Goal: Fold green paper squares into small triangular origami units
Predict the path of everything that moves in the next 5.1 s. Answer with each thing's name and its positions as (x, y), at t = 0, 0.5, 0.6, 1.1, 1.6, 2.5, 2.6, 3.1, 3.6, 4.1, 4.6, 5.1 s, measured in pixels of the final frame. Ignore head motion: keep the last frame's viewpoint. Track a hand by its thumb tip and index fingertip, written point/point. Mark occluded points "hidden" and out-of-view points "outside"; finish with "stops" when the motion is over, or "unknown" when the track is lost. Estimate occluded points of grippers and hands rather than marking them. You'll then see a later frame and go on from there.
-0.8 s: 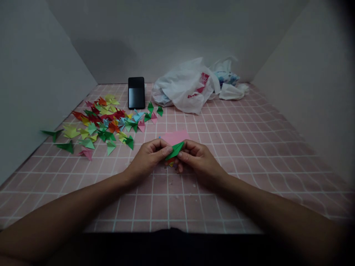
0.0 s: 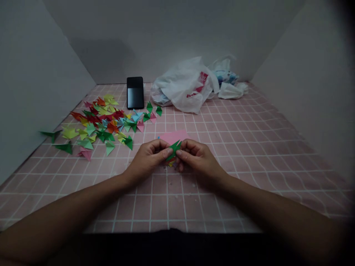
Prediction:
left hand: (175, 151)/(172, 153) (176, 154)/(171, 155) (176, 154)/(171, 150) (177, 153)/(169, 138) (178, 155)/(169, 148) (174, 152)/(173, 151) (175, 151)/(170, 147) (176, 151)/(171, 147) (176, 151)/(172, 156) (177, 158)/(175, 154) (176, 153)/(170, 153) (174, 153)/(170, 150)

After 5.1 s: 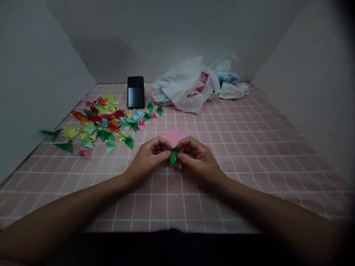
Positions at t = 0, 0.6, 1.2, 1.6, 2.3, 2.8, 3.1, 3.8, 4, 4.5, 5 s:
green folded origami paper: (174, 155) (172, 158) (173, 152) (174, 153) (175, 150) (179, 147) (177, 147) (178, 145) (178, 146) (178, 146) (179, 144)
left hand: (174, 153)/(170, 150) (173, 149)/(169, 146) (174, 150)/(173, 148) (176, 152)/(175, 156) (174, 152)/(167, 162) (154, 123)/(153, 137) (132, 96)/(132, 96) (145, 93)/(130, 79) (144, 92)/(130, 80) (146, 93)/(130, 79) (139, 96)/(133, 92)
right hand: (175, 155)/(178, 152) (176, 156)/(174, 155) (175, 152)/(178, 157) (177, 153)/(182, 160) (177, 148)/(180, 155) (178, 147)/(184, 156) (178, 146)/(183, 156) (179, 143)/(181, 153) (178, 144)/(180, 154) (178, 144)/(180, 154) (180, 142)/(181, 152)

